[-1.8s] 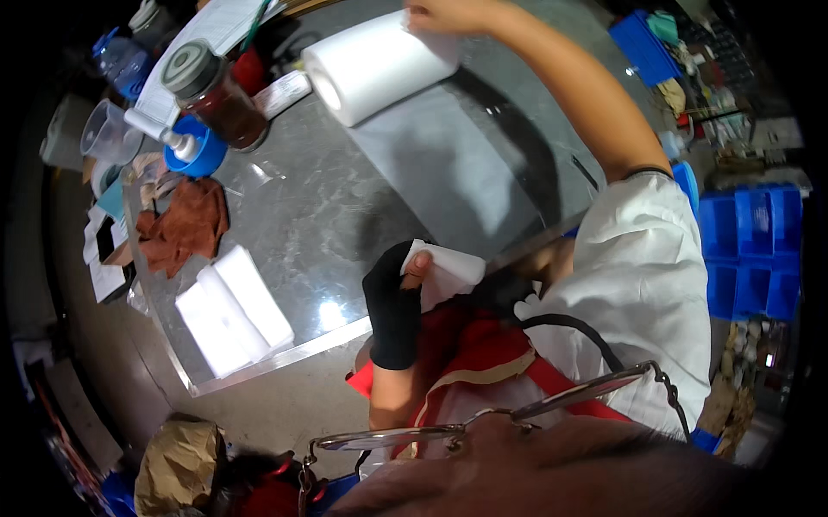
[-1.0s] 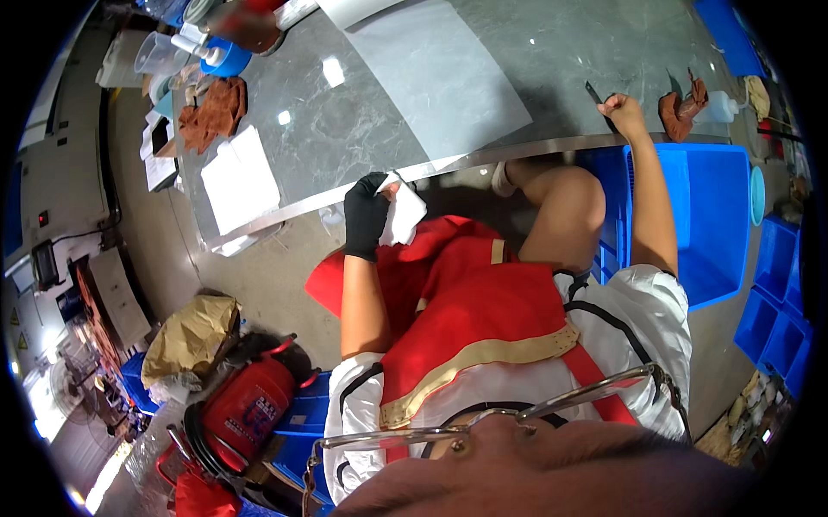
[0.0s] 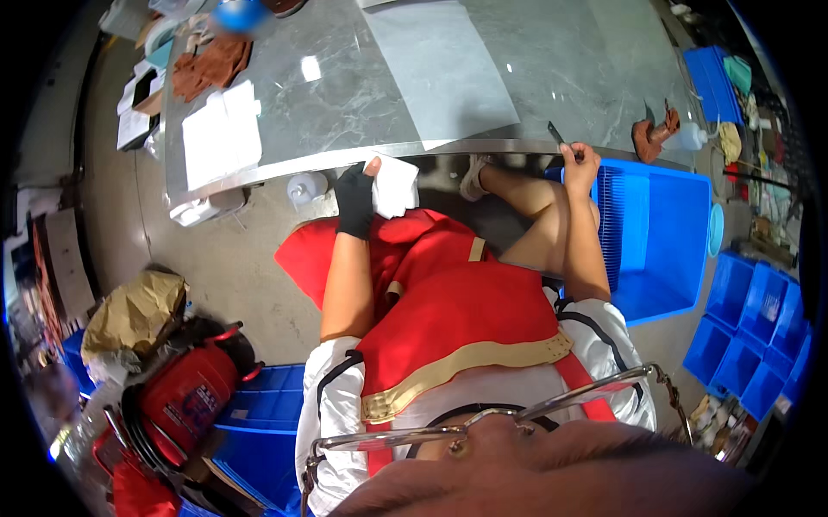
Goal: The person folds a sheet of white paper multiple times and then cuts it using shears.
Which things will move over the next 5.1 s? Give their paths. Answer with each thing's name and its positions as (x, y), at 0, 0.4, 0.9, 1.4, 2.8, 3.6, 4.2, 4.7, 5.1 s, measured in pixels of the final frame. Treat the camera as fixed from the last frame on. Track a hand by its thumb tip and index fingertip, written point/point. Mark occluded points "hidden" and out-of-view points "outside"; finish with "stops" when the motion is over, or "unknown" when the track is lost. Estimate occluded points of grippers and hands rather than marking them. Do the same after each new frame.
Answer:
folded white paper: (395, 186) (394, 189) (394, 195) (393, 194) (396, 194) (394, 197) (393, 195) (401, 216) (420, 292)
thin dark metal blade: (558, 136) (520, 130) (364, 152) (363, 152) (374, 152) hidden hidden (517, 100) (540, 117)
left hand: (378, 162)/(379, 167) (379, 162)/(381, 166) (380, 165)/(383, 170) (379, 163)/(383, 170) (380, 167)/(384, 170) (378, 166)/(382, 174) (377, 165)/(384, 172) (394, 183)/(398, 188) (429, 249)/(426, 241)
right hand: (561, 145)/(573, 145) (531, 142)/(534, 139) (403, 158)/(385, 154) (401, 163)/(379, 155) (417, 162)/(391, 152) (401, 163)/(382, 154) (410, 161)/(388, 153) (524, 102)/(525, 96) (421, 240)/(436, 242)

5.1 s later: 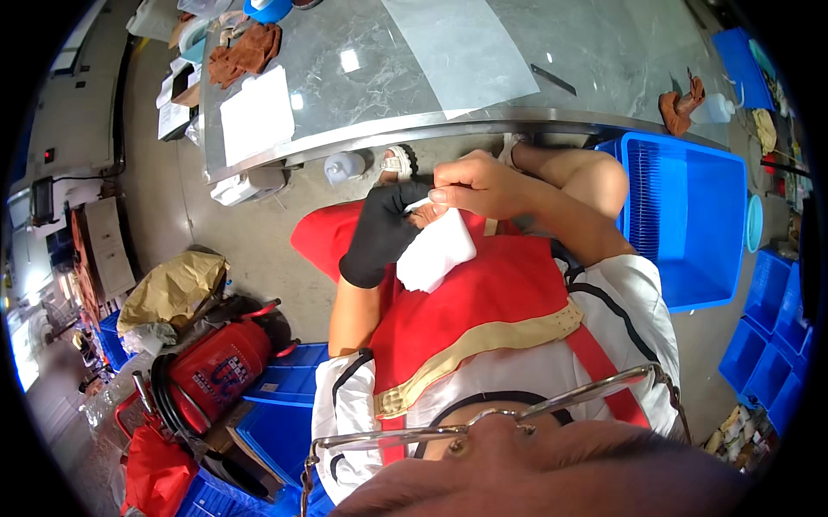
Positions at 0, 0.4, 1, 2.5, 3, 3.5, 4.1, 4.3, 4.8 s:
folded white paper: (436, 248) (458, 263) (440, 333) (457, 322) (437, 219) (422, 167) (427, 165) stops
thin dark metal blade: (554, 80) (554, 80) (554, 80) (554, 80) (550, 76) (551, 83) (571, 106) (577, 111) (410, 124)
left hand: (445, 205)/(443, 199) (451, 227)/(451, 224) (455, 307)/(462, 292) (469, 282)/(462, 284) (427, 183)/(431, 190) (408, 142)/(414, 148) (412, 137)/(419, 146) stops
right hand: (437, 196)/(453, 200) (445, 200)/(431, 206) (466, 296)/(487, 293) (475, 260)/(503, 276) (558, 81)/(564, 86) (550, 82)/(560, 84) (572, 113)/(593, 114) (575, 120)/(590, 120) (429, 129)/(415, 122)

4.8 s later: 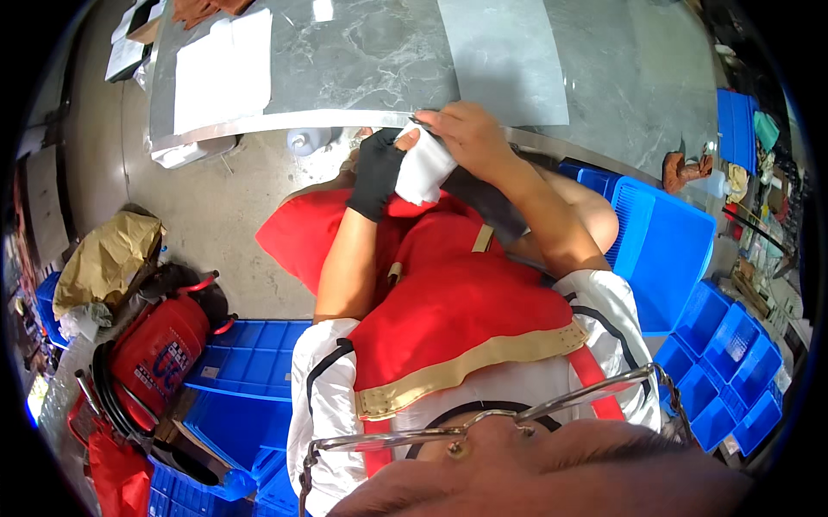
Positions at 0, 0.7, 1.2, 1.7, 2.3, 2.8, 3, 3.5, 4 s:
left hand: (415, 134)/(418, 138) (410, 138)/(416, 142) (410, 135)/(416, 145) (410, 135)/(416, 144) (413, 151)/(415, 144) (411, 133)/(418, 142) (410, 135)/(418, 142) (418, 154)/(416, 136) (413, 139)/(418, 142)

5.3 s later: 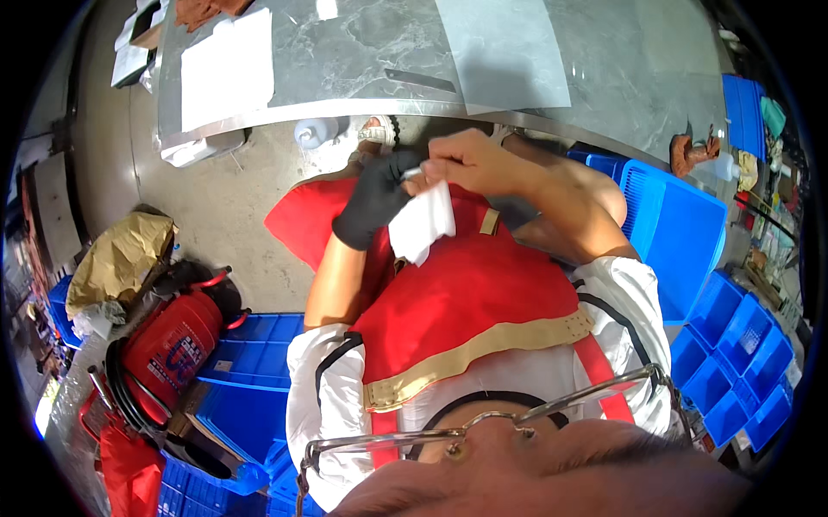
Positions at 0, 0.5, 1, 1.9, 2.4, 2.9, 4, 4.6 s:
folded white paper: (422, 220) (393, 270) (407, 261) (460, 197) (424, 215) (429, 217) (448, 193) (308, 119)
left hand: (434, 179)/(432, 176) (381, 241)/(400, 243) (413, 211)/(432, 204) (429, 218)/(440, 183) (388, 195)/(427, 176) (441, 197)/(474, 187) (367, 186)/(408, 160) (286, 169)/(277, 137)
right hand: (428, 172)/(443, 176) (509, 181)/(505, 175) (469, 270)/(464, 222) (470, 205)/(460, 195) (470, 248)/(438, 213) (455, 237)/(452, 215) (509, 187)/(485, 148) (369, 62)/(321, 37)

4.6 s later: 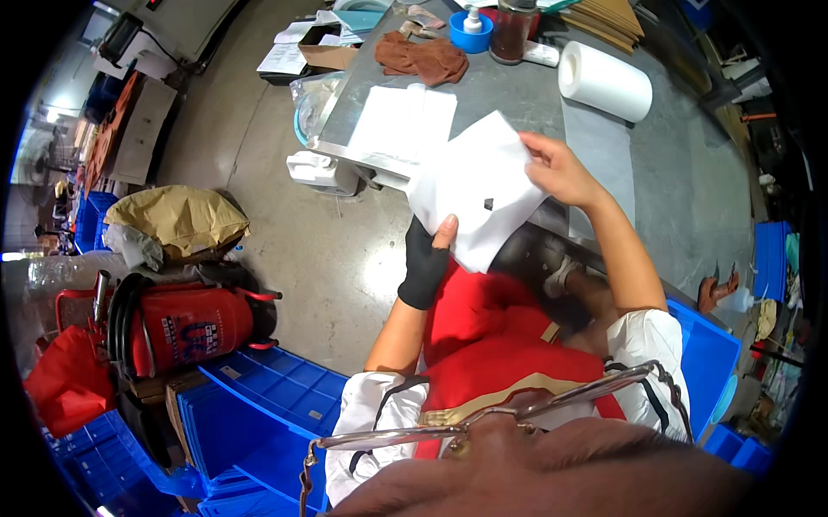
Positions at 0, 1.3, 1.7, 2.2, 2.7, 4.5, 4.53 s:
folded white paper: (479, 191) (481, 159) (447, 167) (401, 150) (402, 132) (405, 123) (405, 123)
left hand: (452, 218)/(443, 194) (393, 158)/(368, 115) (417, 173)/(415, 170) (366, 128)/(360, 115) (365, 115)/(356, 103) (575, 210)/(588, 186) (575, 208)/(589, 187)
right hand: (533, 171)/(507, 140) (519, 162)/(484, 155) (478, 162)/(445, 156) (454, 139)/(445, 131) (445, 116)/(450, 96) (621, 209)/(621, 203) (622, 207)/(622, 201)

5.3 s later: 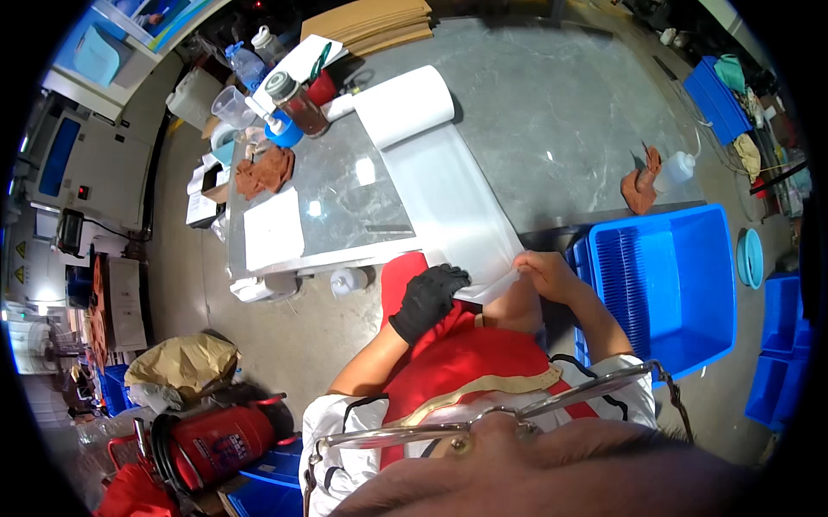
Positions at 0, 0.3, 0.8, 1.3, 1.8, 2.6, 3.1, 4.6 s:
long translucent white paper sheet: (453, 211) (452, 211) (440, 187) (438, 183) (438, 183) (440, 184) (436, 179) (425, 144)
left hand: (444, 288)/(464, 277) (451, 288)/(461, 275) (428, 228)/(426, 230) (439, 265)/(428, 254) (440, 262)/(435, 261) (437, 264)/(434, 268) (412, 250)/(423, 215) (404, 197)/(394, 211)
right hand: (522, 269)/(516, 265) (517, 259)/(513, 258) (494, 223)/(497, 198) (487, 217)/(493, 193) (502, 227)/(509, 202) (499, 247)/(495, 238) (495, 247)/(490, 241) (453, 191)/(451, 187)

